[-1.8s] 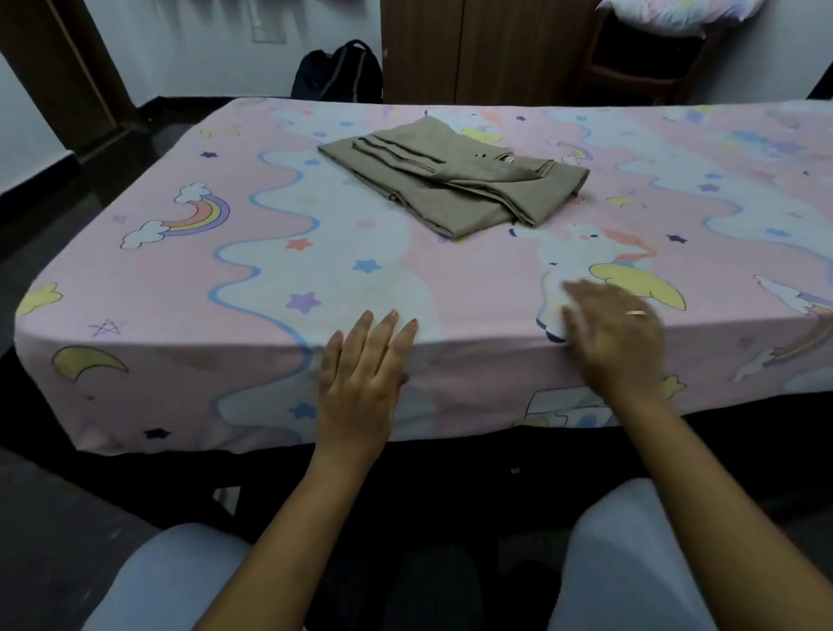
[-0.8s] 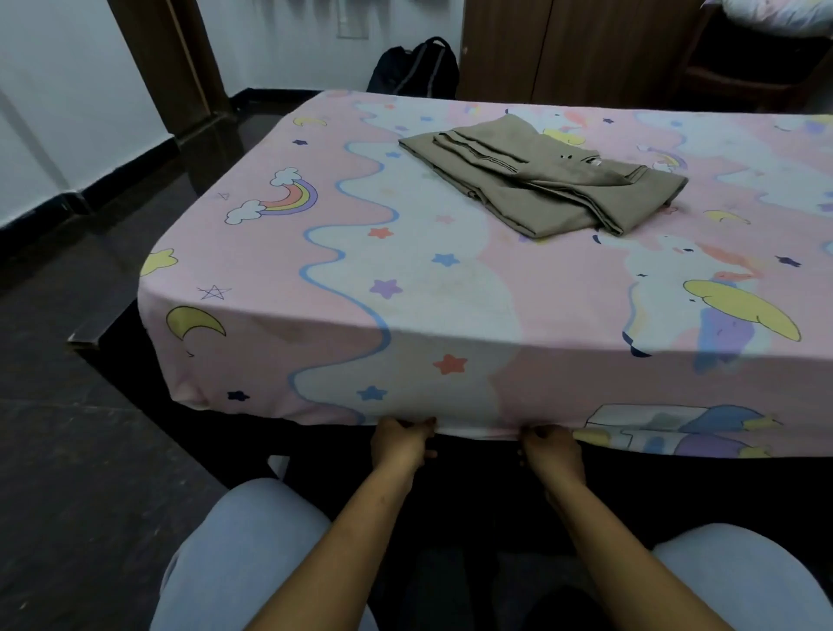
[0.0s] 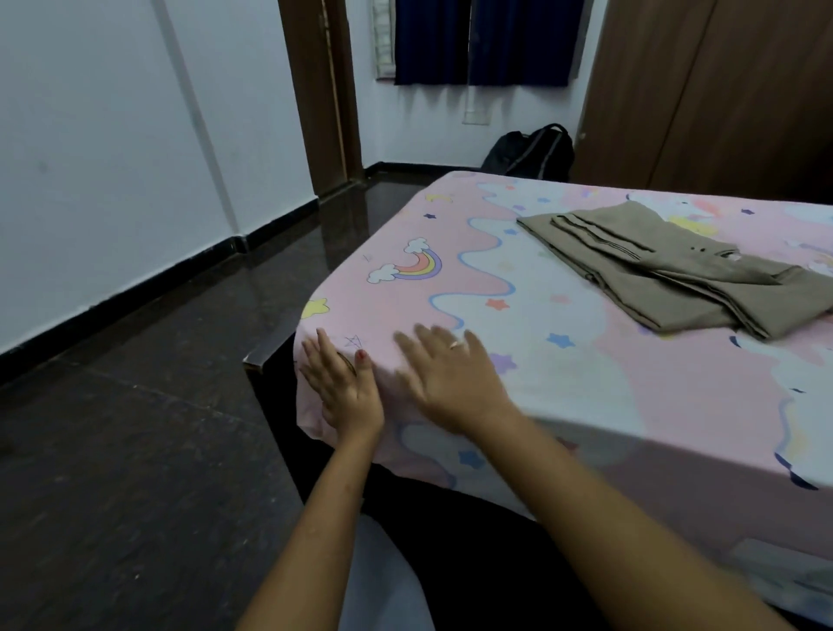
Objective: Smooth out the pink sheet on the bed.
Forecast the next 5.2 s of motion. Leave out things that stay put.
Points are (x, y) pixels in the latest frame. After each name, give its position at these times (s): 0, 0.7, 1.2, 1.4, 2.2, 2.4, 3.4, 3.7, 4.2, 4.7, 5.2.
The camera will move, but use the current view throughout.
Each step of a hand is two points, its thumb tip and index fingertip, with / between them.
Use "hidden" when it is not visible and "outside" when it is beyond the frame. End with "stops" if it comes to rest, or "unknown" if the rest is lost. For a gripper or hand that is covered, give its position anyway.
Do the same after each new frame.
pink unicorn-print bed sheet: (586, 345) (655, 349) (790, 355) outside outside outside outside outside outside outside outside
left hand: (358, 348)/(317, 331) (514, 333)/(502, 298) (617, 370)/(613, 335) (787, 411)/(782, 379) outside outside outside outside outside outside outside
right hand: (398, 376)/(408, 349) (498, 351)/(490, 326) outside (808, 407)/(784, 381) outside outside outside outside outside outside outside

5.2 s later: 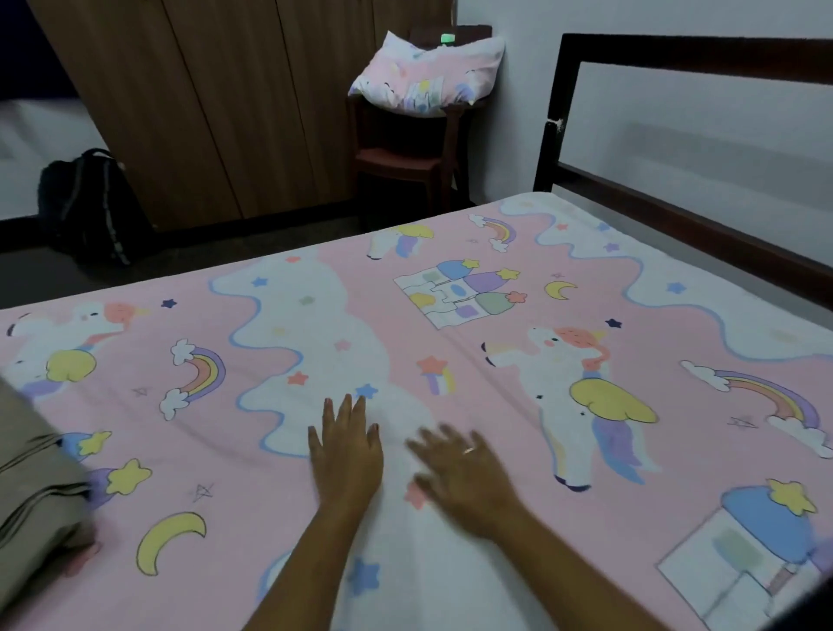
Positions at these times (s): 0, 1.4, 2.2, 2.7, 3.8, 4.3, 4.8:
pink unicorn-print bed sheet: (391, 410) (327, 403) (226, 424) (247, 389) (277, 362) (321, 343) (422, 339)
left hand: (370, 424)/(364, 401) (290, 412)/(270, 379) (175, 446)/(159, 425) (224, 387)/(212, 387) (255, 356)/(238, 351) (258, 354)/(241, 350) (252, 350)/(228, 350)
right hand: (416, 458)/(411, 453) (318, 421)/(308, 396) (220, 415)/(218, 407) (236, 335)/(235, 321) (242, 322)/(234, 310) (490, 269)/(505, 261) (370, 329)/(366, 312)

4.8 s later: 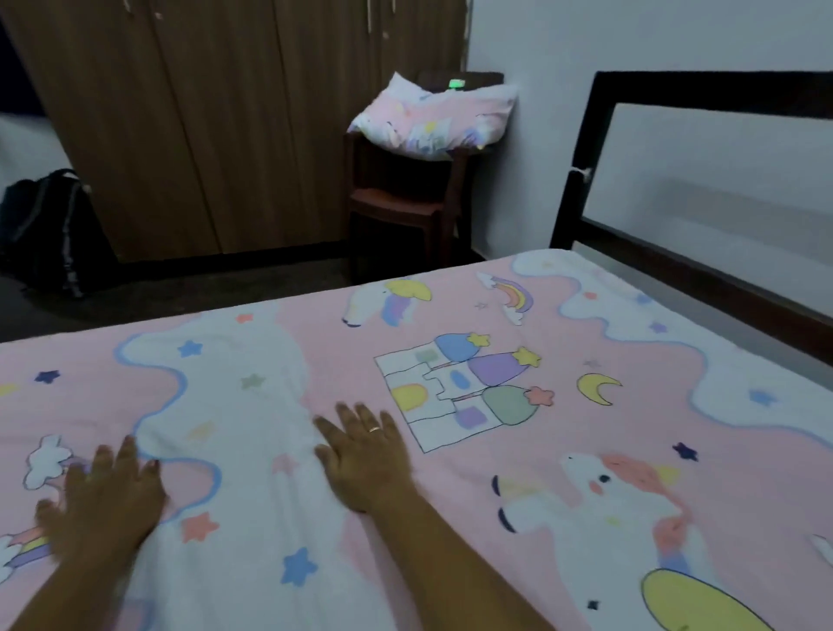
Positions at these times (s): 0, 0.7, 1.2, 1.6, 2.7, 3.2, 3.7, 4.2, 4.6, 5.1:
pink unicorn-print bed sheet: (404, 449) (513, 495) (629, 496) (663, 516) hidden (671, 607) (663, 561) (647, 593) outside outside
left hand: (146, 463)/(116, 455) (578, 604)/(516, 590) outside outside/(647, 628) unknown
right hand: (325, 441)/(325, 410) (670, 513)/(662, 466) outside outside unknown

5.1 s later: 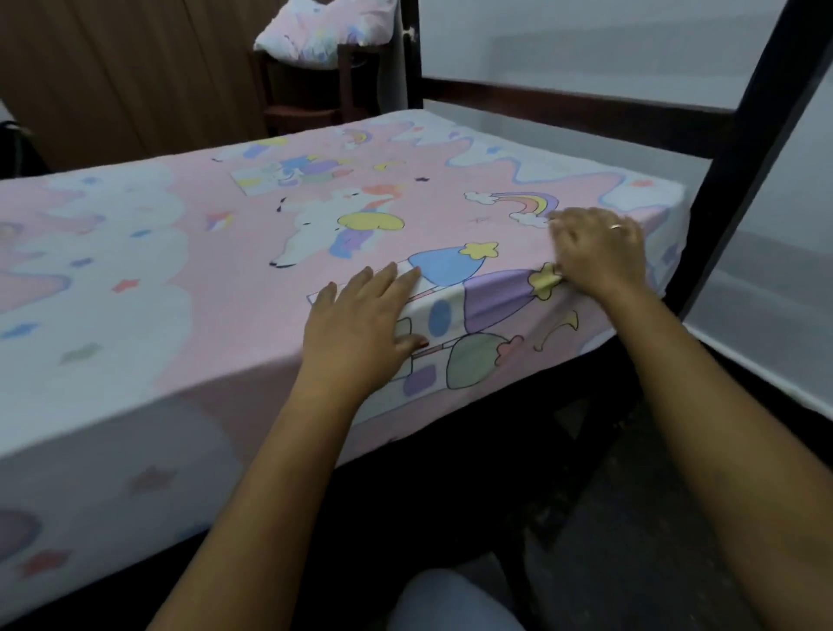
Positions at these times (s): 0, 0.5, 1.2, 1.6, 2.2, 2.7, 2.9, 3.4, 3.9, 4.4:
pink unicorn-print bed sheet: (273, 286) (214, 316) (207, 314) (277, 287) (244, 273) (247, 239) (262, 223) (261, 207) (329, 198) (360, 178)
left hand: (428, 326)/(417, 255) (362, 377)/(352, 330) (385, 301)/(378, 298) (477, 283)/(461, 244) (388, 235)/(403, 218) (210, 200)/(210, 183) (237, 203)/(228, 188) (280, 181)/(272, 170) (355, 169)/(355, 196) (377, 164)/(375, 179)
right hand: (558, 223)/(550, 216) (388, 286)/(389, 295) (397, 263)/(394, 265) (586, 223)/(568, 212) (453, 180)/(480, 152) (208, 217)/(210, 201) (255, 197)/(252, 191) (352, 160)/(358, 145) (495, 145)/(503, 140) (396, 155)/(396, 148)

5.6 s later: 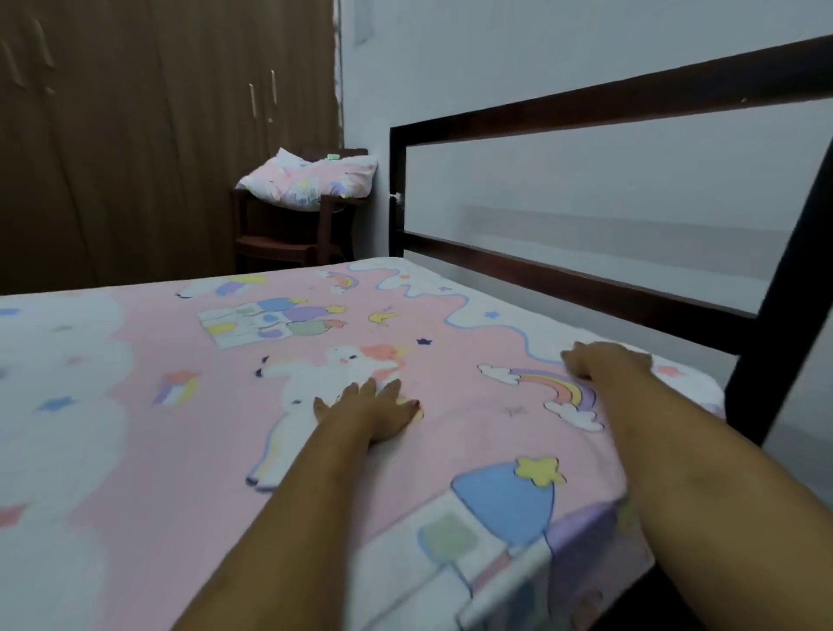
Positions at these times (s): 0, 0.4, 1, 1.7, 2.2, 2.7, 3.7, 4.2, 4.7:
pink unicorn-print bed sheet: (299, 423) (149, 498) (266, 476) (353, 449) (379, 435) (408, 430) (359, 440) (358, 449) (237, 500)
left hand: (414, 400)/(394, 377) (309, 458)/(295, 427) (419, 522)/(395, 462) (493, 625)/(423, 465) (539, 592)/(447, 452) (568, 574)/(498, 444) (564, 569)/(521, 447) (554, 562)/(519, 444) outside/(508, 566)
right hand: (570, 360)/(579, 360) (407, 335)/(436, 322) (553, 412)/(548, 399) (613, 522)/(637, 503) (687, 496)/(676, 502) (648, 547)/(657, 559) (656, 540)/(650, 542) (652, 562)/(660, 542) (625, 396)/(603, 383)

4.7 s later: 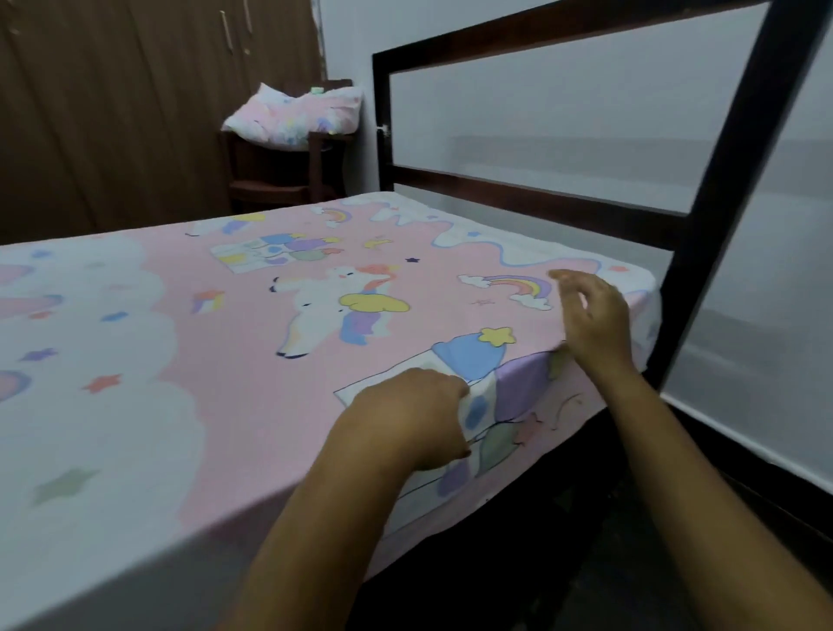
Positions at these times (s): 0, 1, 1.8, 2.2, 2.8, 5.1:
pink unicorn-print bed sheet: (273, 358) (275, 362) outside (49, 373) outside outside
left hand: (468, 428)/(467, 389) (401, 441)/(400, 363) outside outside outside unknown
right hand: (562, 277)/(550, 272) (662, 298)/(651, 260) (71, 479)/(22, 427) (38, 340)/(64, 312) outside/(10, 306) unknown

